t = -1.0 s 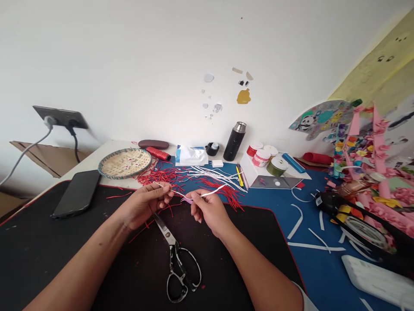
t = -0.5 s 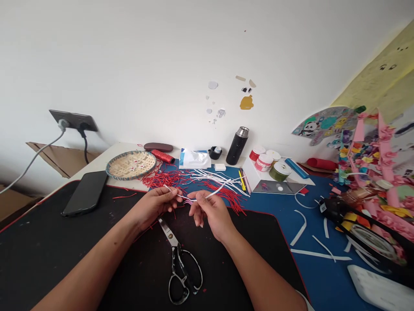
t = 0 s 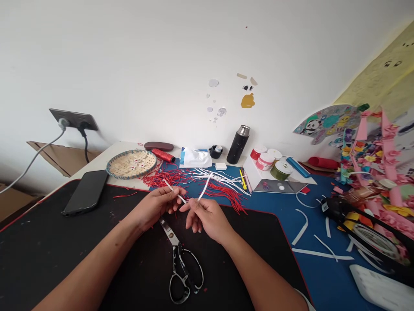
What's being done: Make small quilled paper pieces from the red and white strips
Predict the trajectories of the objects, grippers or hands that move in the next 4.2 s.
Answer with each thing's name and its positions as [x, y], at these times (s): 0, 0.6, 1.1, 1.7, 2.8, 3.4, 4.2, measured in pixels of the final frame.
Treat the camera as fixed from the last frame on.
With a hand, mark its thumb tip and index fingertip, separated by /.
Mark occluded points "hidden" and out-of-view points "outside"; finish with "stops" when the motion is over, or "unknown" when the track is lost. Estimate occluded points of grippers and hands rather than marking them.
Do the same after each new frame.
white paper strip: [191, 205] [185, 206] [180, 195] stops
left hand: [182, 190]/[185, 193] [188, 203]/[185, 212] [182, 186]/[173, 198] [185, 191]/[181, 199] [178, 188]/[182, 188] [183, 190]/[182, 196] [179, 187]/[179, 192]
right hand: [189, 197]/[179, 211] [173, 220]/[173, 236] [185, 201]/[180, 206] [184, 202]/[182, 212] [183, 204]/[181, 220] [184, 202]/[180, 215] [186, 199]/[182, 212]

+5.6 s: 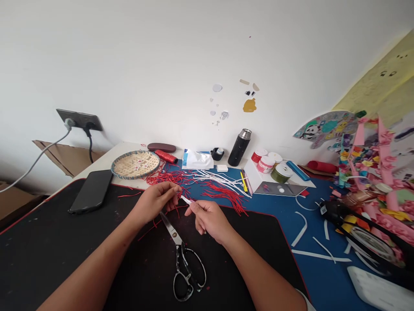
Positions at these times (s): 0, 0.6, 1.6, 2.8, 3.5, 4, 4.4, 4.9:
white paper strip: [185, 200] [186, 199] [186, 199] [185, 197] [182, 193] [178, 192] [181, 197] [184, 199]
left hand: [182, 188]/[178, 198] [186, 196]/[184, 203] [186, 194]/[180, 199] [184, 192]/[182, 195] [182, 189]/[182, 190] [180, 185]/[177, 193] [185, 191]/[184, 195] [191, 199]/[190, 198]
right hand: [189, 200]/[187, 215] [189, 201]/[186, 215] [187, 202]/[186, 215] [188, 202]/[181, 211] [192, 198]/[185, 209] [193, 197]/[188, 205] [191, 199]/[189, 209] [186, 204]/[189, 212]

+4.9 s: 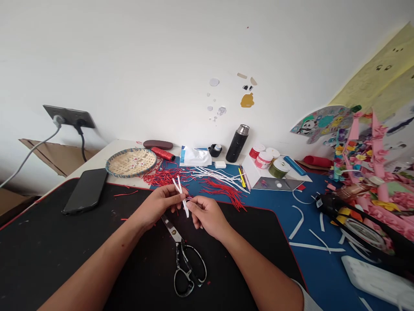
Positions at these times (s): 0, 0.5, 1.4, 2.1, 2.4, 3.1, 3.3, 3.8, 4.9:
white paper strip: [182, 197] [183, 198] [185, 195] [183, 194] [182, 192] stops
left hand: [190, 196]/[189, 195] [192, 199]/[191, 196] [189, 195]/[191, 194] [187, 191]/[185, 195] [185, 190]/[185, 192] [185, 191]/[187, 190] [184, 190]/[185, 188] [185, 190]/[187, 188] [183, 190]/[183, 186]

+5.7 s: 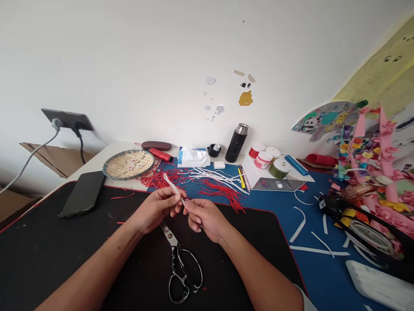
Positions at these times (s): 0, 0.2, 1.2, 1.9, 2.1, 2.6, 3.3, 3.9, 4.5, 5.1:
white paper strip: [175, 190] [175, 191] [174, 191] [175, 191] [174, 191] [176, 194] [177, 187] [177, 188] [171, 182] [194, 200]
left hand: [182, 196]/[185, 196] [183, 197]/[185, 197] [175, 190]/[177, 187] [166, 181]/[169, 181] [168, 182]/[169, 181] [162, 185]/[164, 177] [162, 176]/[168, 179] [189, 201]/[189, 204] [184, 192]/[180, 201] [196, 213]/[191, 219]
right hand: [185, 201]/[186, 213] [186, 199]/[187, 212] [189, 200]/[189, 211] [190, 198]/[191, 208] [189, 200]/[190, 209] [188, 201]/[189, 211] [190, 197]/[189, 207] [188, 201]/[186, 210] [188, 198]/[186, 207] [189, 196]/[190, 204]

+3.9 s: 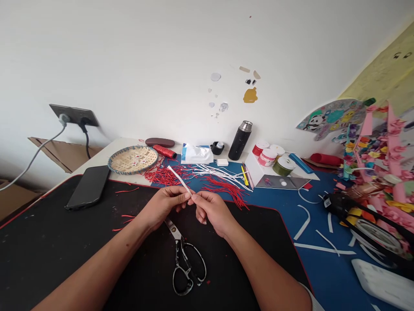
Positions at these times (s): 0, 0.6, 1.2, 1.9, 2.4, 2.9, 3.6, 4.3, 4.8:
white paper strip: [181, 181] [176, 176] [198, 194] [194, 195] [194, 195] [192, 194] [189, 194] [189, 197] [190, 199]
left hand: [194, 195]/[193, 198] [188, 186]/[185, 194] [201, 206]/[195, 213] [199, 209]/[192, 214] [199, 211]/[192, 216] [194, 208]/[192, 212] [191, 207]/[188, 210] [199, 201]/[189, 207] [200, 202]/[191, 210]

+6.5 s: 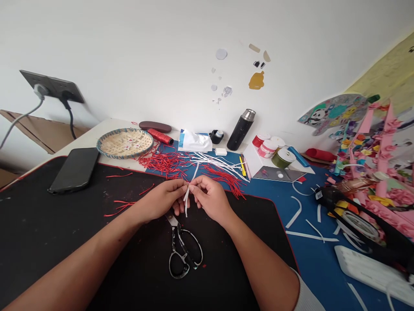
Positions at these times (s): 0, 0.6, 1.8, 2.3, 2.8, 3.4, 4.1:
left hand: [197, 187]/[189, 199] [198, 188]/[189, 204] [195, 197]/[189, 206] [196, 197]/[185, 207] [196, 195]/[183, 207] [198, 199]/[183, 207] [195, 199]/[188, 211]

